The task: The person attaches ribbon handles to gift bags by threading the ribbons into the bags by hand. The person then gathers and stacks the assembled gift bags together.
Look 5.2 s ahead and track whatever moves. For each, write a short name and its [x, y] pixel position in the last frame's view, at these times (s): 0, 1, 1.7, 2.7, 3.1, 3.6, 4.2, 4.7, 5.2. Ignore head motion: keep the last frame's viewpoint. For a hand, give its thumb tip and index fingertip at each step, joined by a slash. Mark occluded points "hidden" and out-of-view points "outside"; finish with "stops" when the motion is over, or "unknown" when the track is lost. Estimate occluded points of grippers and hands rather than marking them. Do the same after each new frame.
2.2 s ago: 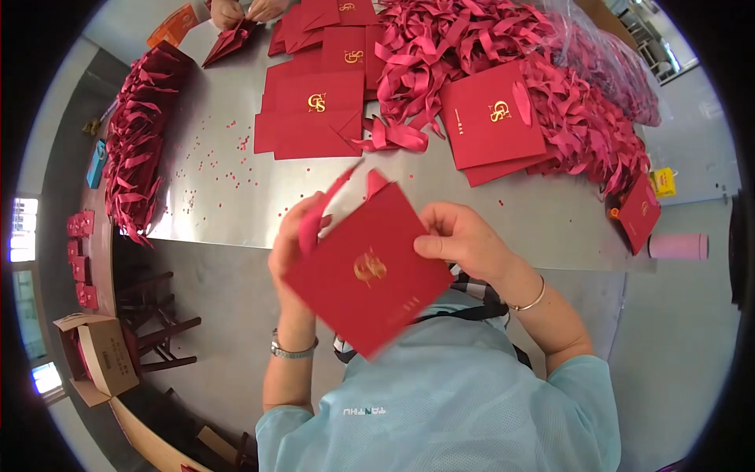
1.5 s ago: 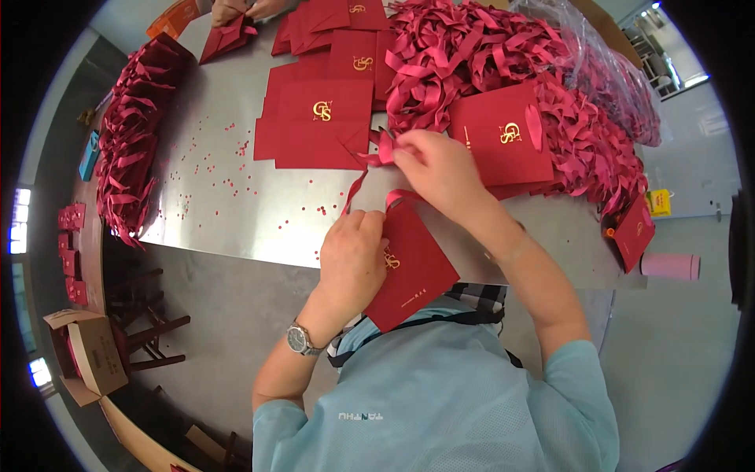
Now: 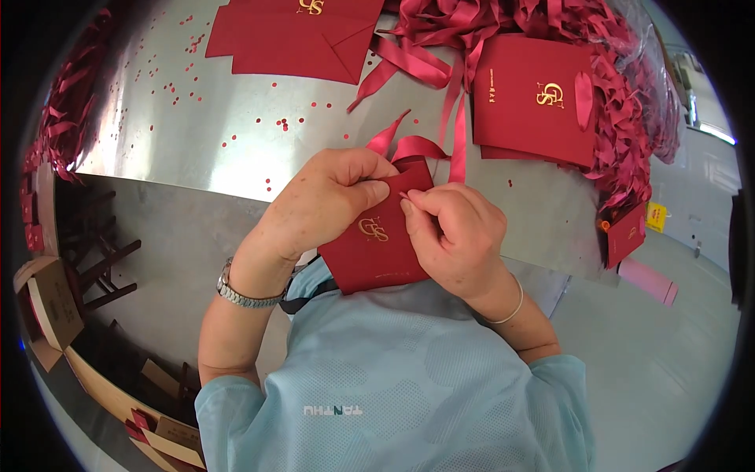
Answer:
red gift bag with gold logo: [377, 236] [385, 240] [377, 242] [372, 244] [379, 240] [374, 241] [387, 261] [363, 270] [361, 263]
pink satin ribbon: [458, 147] [434, 152] [418, 156] [403, 152] [403, 162] [399, 160] [416, 151] [451, 187] [378, 226]
pink satin ribbon handle: [407, 146] [411, 148] [411, 150] [410, 148] [411, 154] [409, 151] [400, 162] [403, 173] [411, 186]
left hand: [382, 189]/[396, 185] [378, 188]/[388, 177] [377, 195]/[393, 187] [376, 195]/[390, 181] [372, 198]/[386, 186] [374, 197]/[384, 185] [379, 207]/[394, 191] [377, 221]/[389, 213] [324, 165]/[329, 164]
right hand: [408, 200]/[419, 203] [420, 200]/[425, 194] [409, 205]/[416, 206] [411, 210]/[416, 216] [424, 202]/[429, 200] [410, 196]/[411, 189] [401, 212]/[412, 190] [393, 240]/[423, 223] [420, 242]/[425, 218]

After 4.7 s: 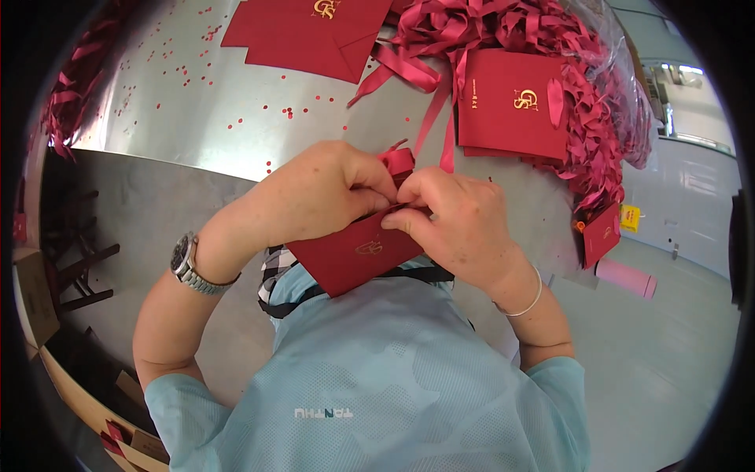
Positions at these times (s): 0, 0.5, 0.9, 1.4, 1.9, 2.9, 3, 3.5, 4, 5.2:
red gift bag with gold logo: [357, 250] [354, 245] [376, 248] [352, 244] [360, 251] [304, 273] [298, 277] [286, 277] [325, 288] [310, 288]
pink satin ribbon: [448, 151] [377, 187] [377, 184] [424, 138] [362, 255] [324, 175] [326, 168] [348, 162] [314, 189] [370, 201]
pink satin ribbon handle: [398, 159] [403, 172] [404, 172] [308, 218] [313, 185] [283, 161] [264, 178] [263, 186] hidden [317, 185]
left hand: [371, 204]/[383, 197] [324, 150]/[328, 152] [341, 230]/[354, 206] [354, 291]/[362, 273] [328, 309]/[355, 299] [234, 280]/[226, 259] [226, 285]/[219, 266] [221, 264]/[222, 243] [304, 233]/[307, 211] [292, 270]/[294, 252]
right hand: [387, 221]/[416, 202] [411, 226]/[417, 201] [404, 221]/[405, 199] [358, 225]/[360, 221] [360, 185]/[361, 181] [392, 134]/[367, 130] [395, 126]/[379, 124] [452, 111]/[449, 94] [319, 218]/[314, 200] [318, 260]/[327, 264]

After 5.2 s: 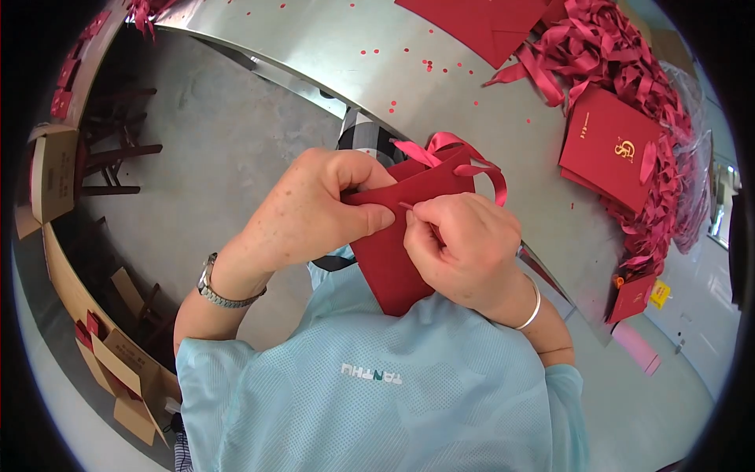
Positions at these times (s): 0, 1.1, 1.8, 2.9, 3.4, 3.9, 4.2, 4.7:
red gift bag with gold logo: [395, 242] [388, 253] [386, 249] [383, 240] [383, 232] [413, 229] [423, 237] [415, 235]
pink satin ribbon: [493, 179] [479, 178] [459, 159] [395, 207] [407, 214] [438, 203] [432, 221] [415, 213]
pink satin ribbon handle: [442, 144] [427, 140] [428, 127] [436, 139] [462, 145] [446, 140] [378, 149] [363, 161]
left hand: [384, 217]/[391, 200] [373, 224]/[380, 204] [362, 210]/[380, 200] [360, 178]/[361, 182] [316, 138]/[330, 90] [377, 213]/[402, 180] [378, 223]/[399, 209] [366, 215]/[381, 205]
right hand: [416, 216]/[430, 223] [409, 222]/[415, 225] [394, 207]/[396, 196] [402, 267]/[430, 226] [423, 230]/[421, 201] [464, 155]/[463, 133] [409, 144]/[420, 150] [442, 148]/[449, 139]

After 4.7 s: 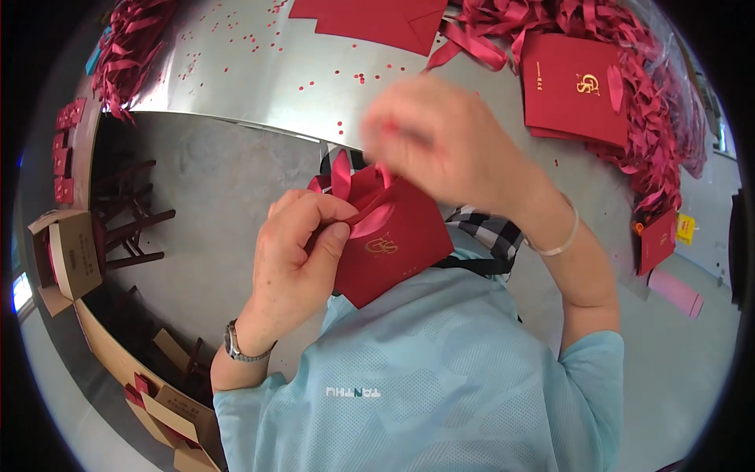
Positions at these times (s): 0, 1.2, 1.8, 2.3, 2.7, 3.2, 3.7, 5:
red gift bag with gold logo: [387, 236] [375, 238] [408, 217] [437, 254] [443, 243] [431, 227] [536, 235] [657, 238]
pink satin ribbon: [375, 216] [375, 236] [399, 230] [510, 254] [497, 211] [423, 206] [487, 186] hidden
pink satin ribbon handle: [321, 183] [416, 145] [477, 177] [525, 251] [518, 196] [500, 162] [533, 157] hidden
left hand: [337, 229]/[346, 217] [285, 190]/[291, 156] [368, 236]/[353, 210] [387, 263]/[376, 243] [404, 260]/[393, 240] [390, 199]/[383, 173] [457, 173]/[449, 131] [394, 133]/[399, 121]
right hand: [381, 150]/[389, 139] [400, 245]/[418, 228] [444, 232]/[500, 145] [511, 279]/[514, 243] [498, 184]/[499, 194] [540, 149]/[557, 133] [520, 238]/[528, 226] [639, 220]/[661, 221]

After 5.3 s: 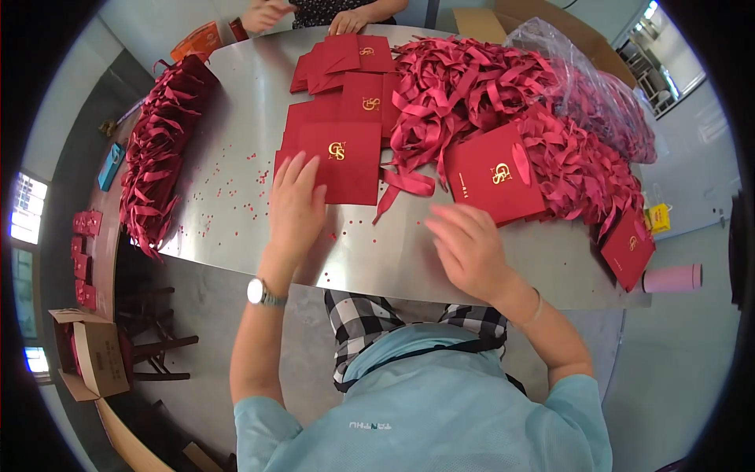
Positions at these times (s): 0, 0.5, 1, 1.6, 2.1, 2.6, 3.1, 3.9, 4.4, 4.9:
red gift bag with gold logo: [339, 163] [307, 197] [359, 248] [349, 250] [345, 260] [359, 280] [377, 326] [391, 333] [380, 341] [382, 340]
pink satin ribbon: [412, 183] [388, 182] [381, 204] [400, 207] [401, 211] [412, 221] [409, 246] [403, 248] [410, 273] [415, 298]
left hand: [319, 187]/[316, 161] [304, 221]/[301, 201] [340, 231]/[326, 204] [344, 229]/[330, 216] [337, 222]/[328, 215] [345, 253]/[355, 251] [362, 309]/[373, 296] [371, 307]/[376, 293] [373, 299]/[385, 300] [366, 304]/[367, 304]
right hand: [448, 239]/[435, 220] [402, 191]/[401, 180] [377, 185]/[380, 182] [371, 256]/[370, 249] [369, 255]/[372, 247] [396, 270]/[396, 262] [394, 299]/[390, 296] [394, 302]/[395, 295] [388, 320]/[388, 293] [404, 321]/[394, 298]

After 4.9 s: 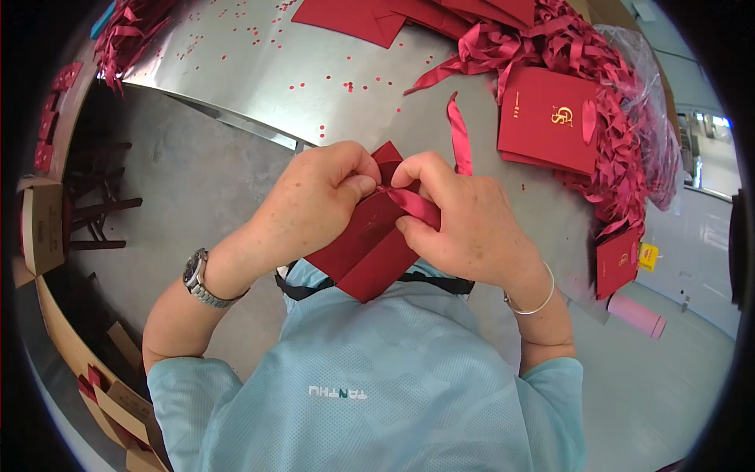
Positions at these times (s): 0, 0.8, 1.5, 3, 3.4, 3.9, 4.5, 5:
red gift bag with gold logo: [369, 236] [366, 233] [378, 222] [352, 214] [348, 218] [346, 212] [337, 239] [335, 242]
pink satin ribbon: [436, 195] [398, 189] [419, 194] [391, 181] [387, 178] [386, 177] [376, 176] [380, 184]
left hand: [365, 181]/[366, 183] [328, 142]/[334, 142] [337, 235]/[343, 206] [313, 232]/[334, 202] [311, 230]/[332, 195] [313, 227]/[326, 200] [311, 215]/[322, 197] [300, 205]/[317, 196]
right hand: [411, 219]/[409, 185] [421, 216]/[427, 193] [481, 149]/[474, 123] [348, 232]/[342, 222] [344, 225]/[346, 220] [339, 227]/[342, 224] [330, 220]/[332, 203] [314, 234]/[327, 208]

